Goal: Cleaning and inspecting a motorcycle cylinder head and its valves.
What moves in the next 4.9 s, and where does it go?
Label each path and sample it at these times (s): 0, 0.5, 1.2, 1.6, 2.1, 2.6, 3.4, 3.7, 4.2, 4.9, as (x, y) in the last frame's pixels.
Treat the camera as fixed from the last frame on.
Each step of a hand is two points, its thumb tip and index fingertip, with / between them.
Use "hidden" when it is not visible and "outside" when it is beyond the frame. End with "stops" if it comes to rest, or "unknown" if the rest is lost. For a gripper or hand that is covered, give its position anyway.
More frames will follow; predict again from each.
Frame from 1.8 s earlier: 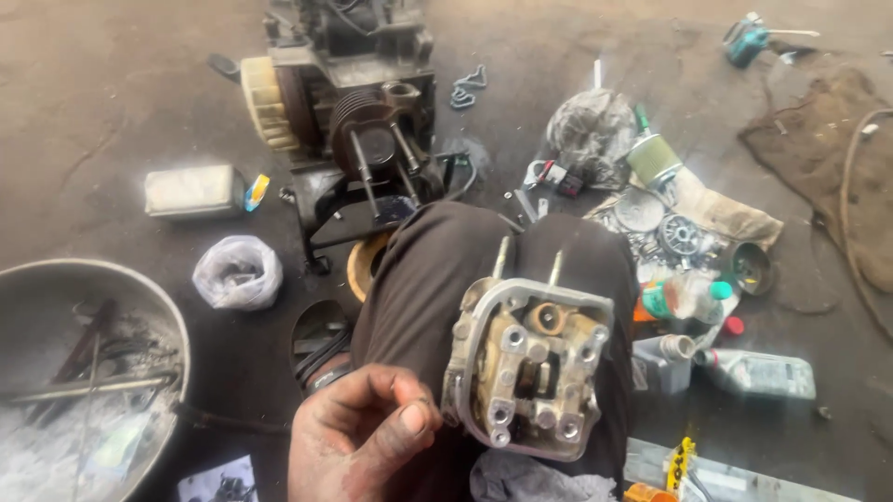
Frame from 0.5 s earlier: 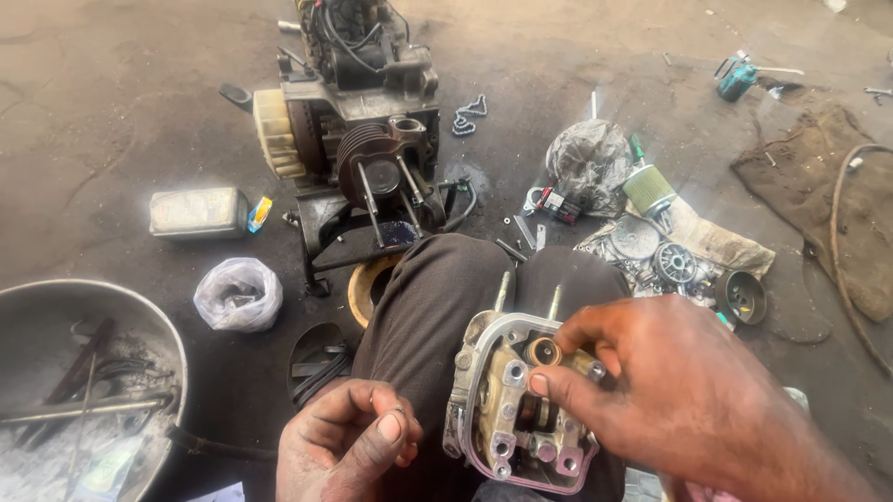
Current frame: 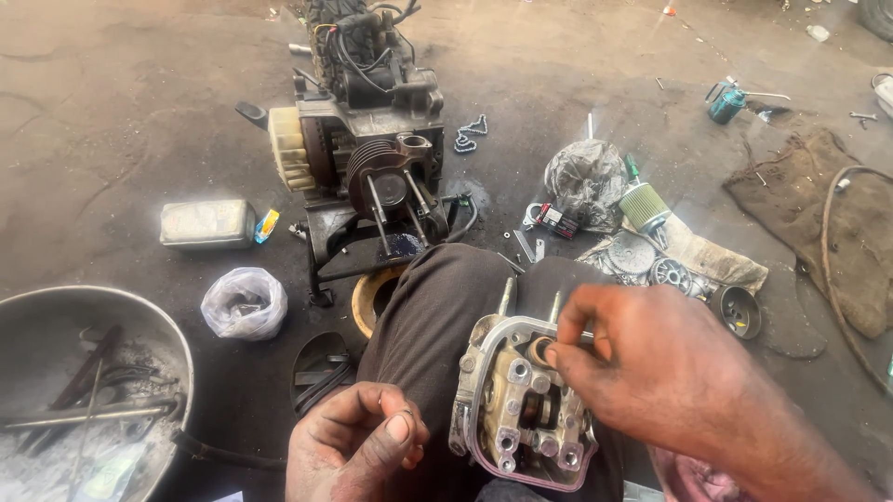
coiled valve spring: (544, 351) (549, 351) (580, 355) (500, 480) (503, 481) (506, 481) (547, 353) (541, 362) (559, 358) (559, 358)
left hand: (406, 415)/(403, 416) (404, 417)/(402, 419) (397, 437)/(416, 432) (452, 447)/(505, 451) outside/(484, 468) outside/(489, 448) unknown
right hand: (551, 348)/(572, 350) (561, 366)/(583, 365) (587, 369)/(601, 366) (526, 491)/(531, 435) (703, 380)/(703, 383) (565, 480)/(559, 419) (581, 374)/(574, 346) (579, 368)/(559, 357) (636, 336)/(605, 314) (458, 469)/(418, 431)

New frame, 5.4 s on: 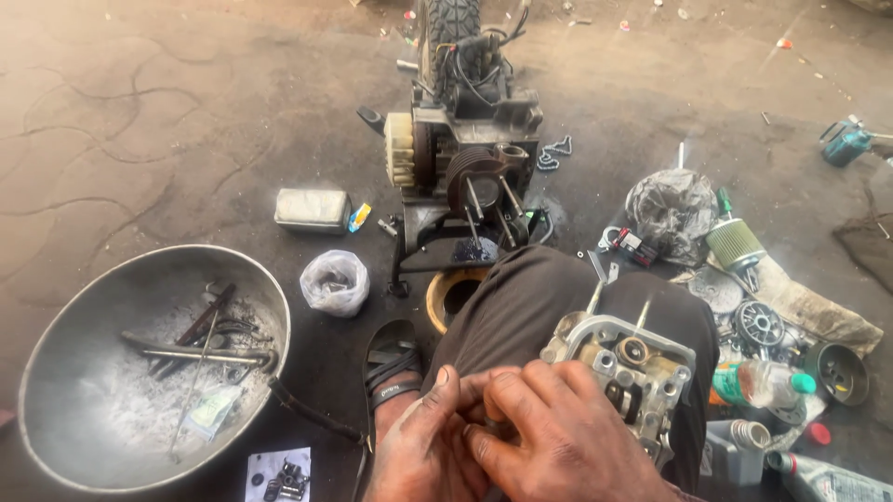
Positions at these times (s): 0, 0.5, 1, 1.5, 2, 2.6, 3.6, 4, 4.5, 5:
small round spring retainer: hidden hidden hidden (483, 413) (473, 392) (471, 390) (529, 413) (545, 434) (541, 438) (540, 427)
left hand: (441, 372)/(507, 379) (442, 373)/(516, 394) (436, 367)/(531, 391) (440, 379)/(506, 371) (460, 388)/(491, 372) (457, 383)/(481, 374) (506, 415)/(522, 386) (519, 423)/(546, 406) (522, 432)/(547, 413) (524, 426)/(545, 405)
right hand: (489, 457)/(475, 434) (489, 455)/(495, 431) (504, 472)/(507, 452) (536, 424)/(528, 414) (510, 450)/(488, 429) (485, 458)/(477, 433) (577, 426)/(566, 410) (585, 422)/(573, 407) (569, 419)/(570, 408) (610, 414)/(600, 405)

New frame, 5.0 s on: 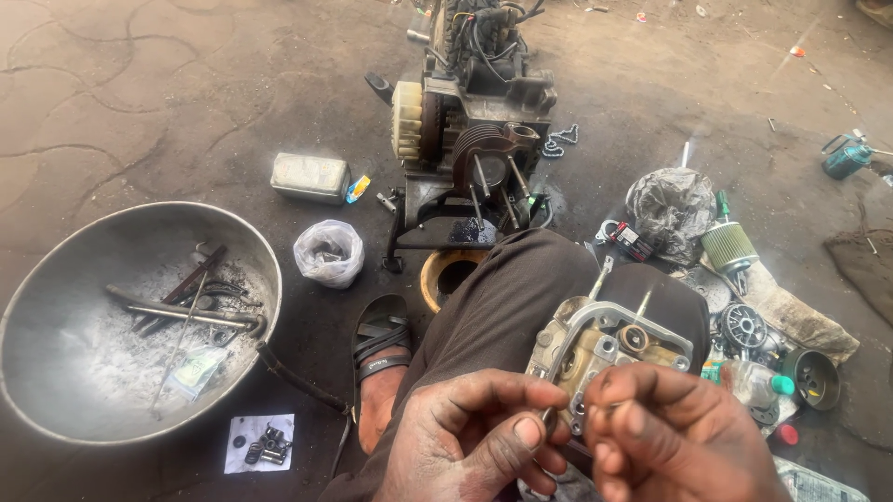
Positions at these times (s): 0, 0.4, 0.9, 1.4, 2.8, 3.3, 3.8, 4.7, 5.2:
small round spring retainer: (548, 418) (552, 413) (550, 410) (542, 397) (542, 400) (542, 406) (542, 416) (629, 344) (632, 346)
left hand: (534, 417)/(553, 397) (536, 414)/(553, 390) (539, 426)/(547, 390) (531, 408)/(542, 380) (530, 413)/(536, 377) (527, 415)/(518, 380) (524, 424)/(520, 381) (500, 387)/(498, 373) (483, 385)/(480, 367)
right hand: (615, 409)/(605, 400) (605, 407)/(593, 395) (570, 417)/(571, 400) (573, 421)/(566, 400) (559, 394)/(580, 377) (567, 408)/(586, 381) (567, 427)/(580, 379) (658, 345)/(653, 332) (645, 345)/(627, 337)

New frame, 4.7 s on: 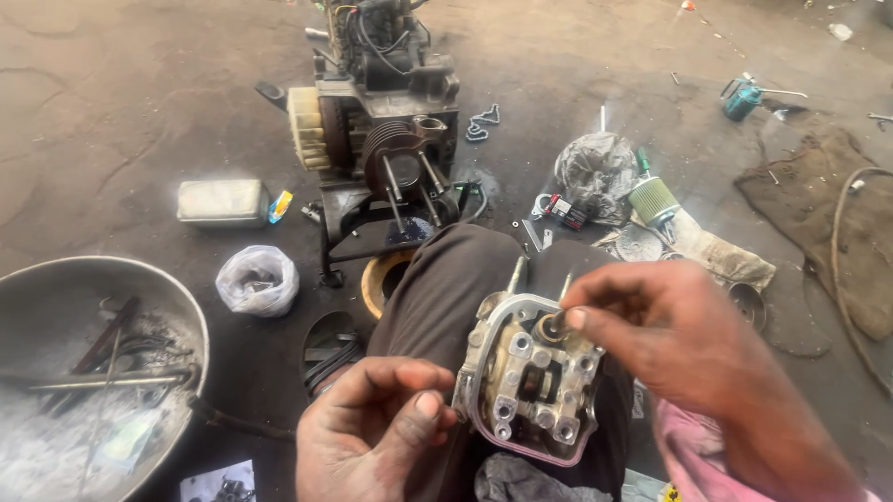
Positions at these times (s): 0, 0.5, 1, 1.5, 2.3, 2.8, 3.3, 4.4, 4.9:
aluminium cylinder head: (530, 376) (530, 376) (530, 376) (552, 397) (544, 471) (540, 453) (519, 451) (509, 437) (507, 441)
coiled valve spring: (548, 332) (548, 332) (548, 332) (557, 346) (537, 471) (533, 493) (515, 493) (509, 484) (508, 488)
small round spring retainer: (557, 325) (559, 326) (548, 327) (554, 339) (524, 474) outside outside stops
left hand: (433, 396)/(430, 381) (418, 395)/(414, 377) (429, 368)/(428, 352) (507, 355)/(487, 304) (528, 490)/(514, 369) outside/(510, 379) outside/(498, 394) outside/(494, 428) outside/(494, 431)
right hand: (582, 321)/(577, 308) (571, 324)/(555, 317) (554, 328)/(550, 316) (581, 351)/(561, 305) (542, 483)/(528, 387) outside/(560, 372) (527, 499)/(547, 376) outside/(538, 387) (520, 496)/(531, 394)

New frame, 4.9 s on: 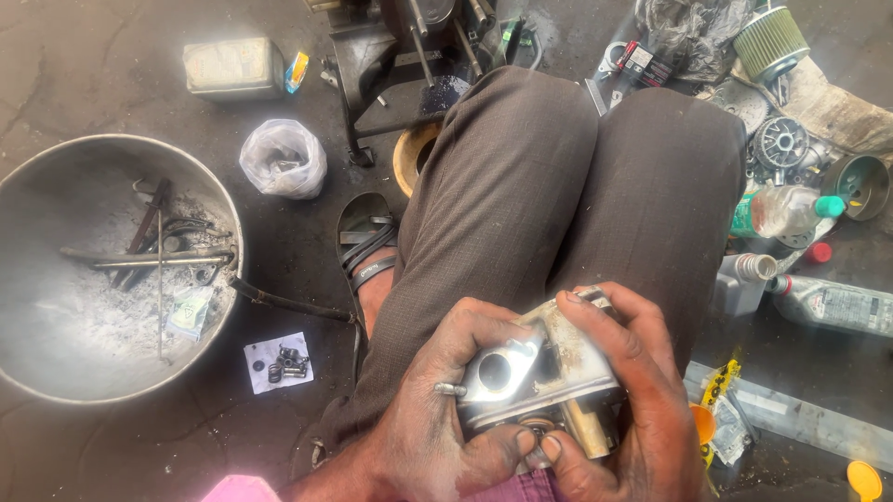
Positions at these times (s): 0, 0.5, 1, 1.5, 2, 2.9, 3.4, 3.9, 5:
aluminium cylinder head: (539, 376) (541, 376) (544, 377) (540, 378) (533, 376) (550, 377) (520, 356) (524, 256) (557, 297)
coiled valve spring: (537, 425) (537, 425) (537, 424) (536, 424) (531, 424) (518, 400) (510, 386) (494, 247) (535, 327)
small round spring retainer: (539, 436) (538, 430) (538, 433) (537, 436) (530, 432) (517, 408) (510, 394) (492, 248) (543, 331)
grey cloth rag: (571, 458) (571, 458) (571, 458) (571, 458) (571, 458) (571, 458) (571, 458) (571, 458) (808, 367)
left hand: (530, 434)/(525, 344) (527, 436)/(528, 344) (528, 431)/(531, 345) (528, 452)/(519, 332) (525, 450)/(484, 309) (535, 460)/(510, 300) (503, 426)/(493, 255) (465, 254)/(464, 162) (495, 295)/(475, 226)
right hand: (553, 417)/(572, 304) (554, 428)/(574, 321) (558, 420)/(577, 325) (550, 426)/(575, 321) (542, 430)/(541, 318) (564, 432)/(547, 345) (606, 372)/(591, 253) (605, 406)/(600, 384) outside/(879, 359)

